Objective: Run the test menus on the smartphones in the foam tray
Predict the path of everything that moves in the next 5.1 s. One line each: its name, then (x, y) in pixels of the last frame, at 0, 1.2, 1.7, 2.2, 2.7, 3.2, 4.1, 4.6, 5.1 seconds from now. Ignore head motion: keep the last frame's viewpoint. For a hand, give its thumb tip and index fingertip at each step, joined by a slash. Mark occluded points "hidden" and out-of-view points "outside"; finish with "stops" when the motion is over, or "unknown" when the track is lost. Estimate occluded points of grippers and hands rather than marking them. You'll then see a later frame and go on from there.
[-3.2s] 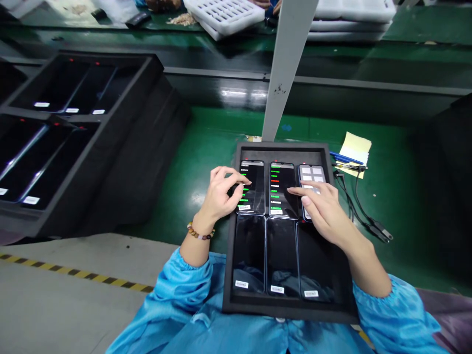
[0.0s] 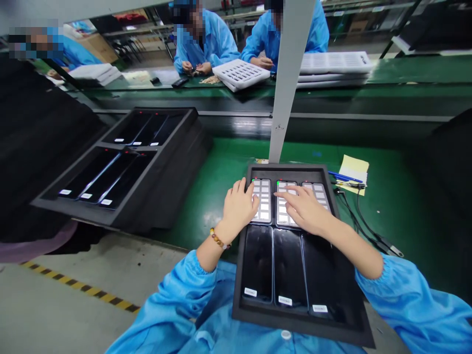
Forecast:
left hand: (254, 196)/(253, 184) (247, 230)/(255, 223) (264, 231)/(274, 224) (255, 228)/(267, 223) (262, 226)/(273, 219) (263, 218)/(273, 209) (264, 210)/(273, 202) (265, 191)/(271, 183) (254, 184)/(258, 180)
right hand: (288, 204)/(274, 196) (301, 239)/(284, 226) (318, 241)/(303, 225) (315, 233)/(300, 219) (315, 232)/(300, 218) (313, 234)/(298, 222) (312, 215)/(299, 205) (306, 193)/(295, 185) (287, 186)/(278, 180)

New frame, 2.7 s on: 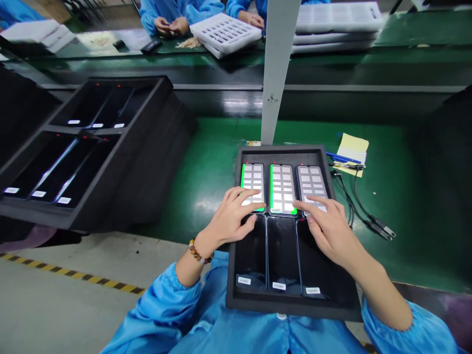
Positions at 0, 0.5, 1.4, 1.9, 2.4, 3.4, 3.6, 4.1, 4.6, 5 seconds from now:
left hand: (254, 215)/(265, 207) (255, 207)/(266, 196) (256, 198)/(266, 188) (257, 177)/(264, 167) (245, 170)/(249, 164) (249, 179)/(258, 173) (247, 190)/(256, 182) (243, 213)/(255, 209) (250, 175)/(256, 167) (246, 182)/(254, 175)
right hand: (311, 219)/(295, 205) (309, 222)/(293, 210) (307, 201)/(294, 191) (302, 177)/(290, 169) (281, 171)/(271, 164) (292, 186)/(279, 177) (294, 199)/(281, 189) (299, 225)/(281, 211) (289, 176)/(279, 167) (285, 179)/(273, 171)

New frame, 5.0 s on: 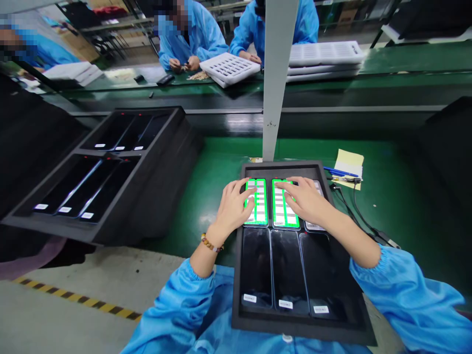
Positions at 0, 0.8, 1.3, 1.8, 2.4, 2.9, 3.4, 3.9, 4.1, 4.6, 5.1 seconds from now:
left hand: (251, 196)/(257, 190) (252, 194)/(256, 188) (251, 197)/(254, 188) (261, 202)/(265, 194) (254, 209)/(258, 201) (248, 211)/(252, 202) (262, 212)/(267, 204) (245, 210)/(249, 202) (248, 220)/(254, 213) (249, 222)/(255, 215) (238, 204)/(242, 194)
right hand: (287, 193)/(275, 186) (292, 191)/(280, 184) (284, 198)/(272, 189) (301, 202)/(288, 192) (298, 207)/(284, 196) (286, 211)/(271, 200) (307, 215)/(292, 202) (299, 217)/(285, 204) (290, 224)/(275, 212) (307, 225)/(293, 211) (336, 194)/(327, 183)

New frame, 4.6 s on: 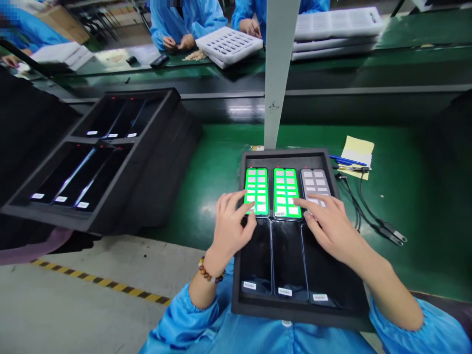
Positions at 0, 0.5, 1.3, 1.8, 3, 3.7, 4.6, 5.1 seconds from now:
left hand: (248, 212)/(254, 205) (237, 194)/(241, 184) (243, 149)/(251, 154) stops
right hand: (308, 215)/(295, 201) (342, 183)/(332, 171) (323, 210)/(307, 199) (345, 237)/(328, 219) (355, 234)/(340, 214) (333, 177)/(322, 165) (329, 196)/(315, 182) (338, 238)/(322, 211)

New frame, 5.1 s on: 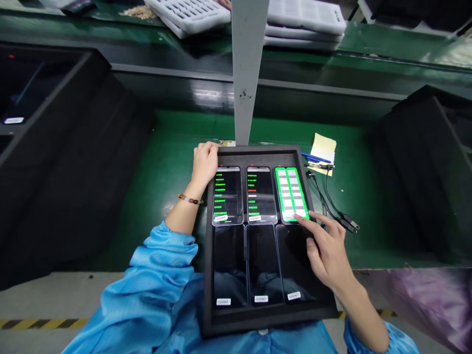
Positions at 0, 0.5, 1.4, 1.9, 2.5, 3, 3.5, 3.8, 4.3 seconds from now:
left hand: (214, 146)/(222, 152) (213, 146)/(222, 151) (212, 146)/(222, 150) (212, 145)/(222, 151) (213, 146)/(222, 151) (213, 146)/(222, 151) (223, 172)/(220, 147) (227, 183)/(222, 151) (227, 172)/(231, 159)
right hand: (309, 239)/(296, 214) (316, 227)/(304, 208) (292, 207)/(280, 193) (290, 201)/(280, 188) (291, 188)/(280, 174) (315, 185)/(307, 173) (312, 192)/(296, 186) (309, 190)/(296, 179) (310, 191)/(304, 175)

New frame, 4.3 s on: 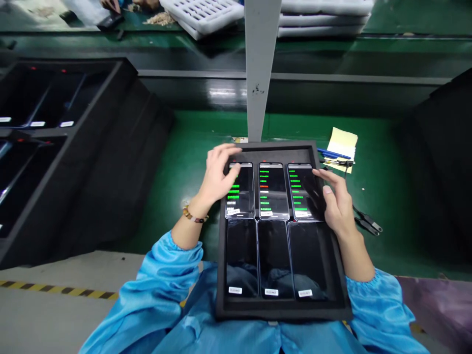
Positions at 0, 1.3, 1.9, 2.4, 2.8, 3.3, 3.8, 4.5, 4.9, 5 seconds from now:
left hand: (240, 168)/(243, 155) (226, 183)/(237, 187) (224, 180)/(235, 182) (227, 181)/(238, 181) (225, 182)/(236, 180) (221, 204)/(232, 197) (222, 203)/(232, 194) (228, 194)/(239, 186) (231, 187)/(236, 175) (246, 178)/(249, 168)
right hand: (325, 188)/(319, 171) (321, 189)/(307, 177) (288, 185)/(276, 177) (291, 190)/(276, 186) (320, 205)/(302, 199) (301, 214)/(284, 203) (334, 212)/(318, 197) (300, 194)/(286, 183) (308, 221)/(317, 190) (298, 225)/(310, 189)

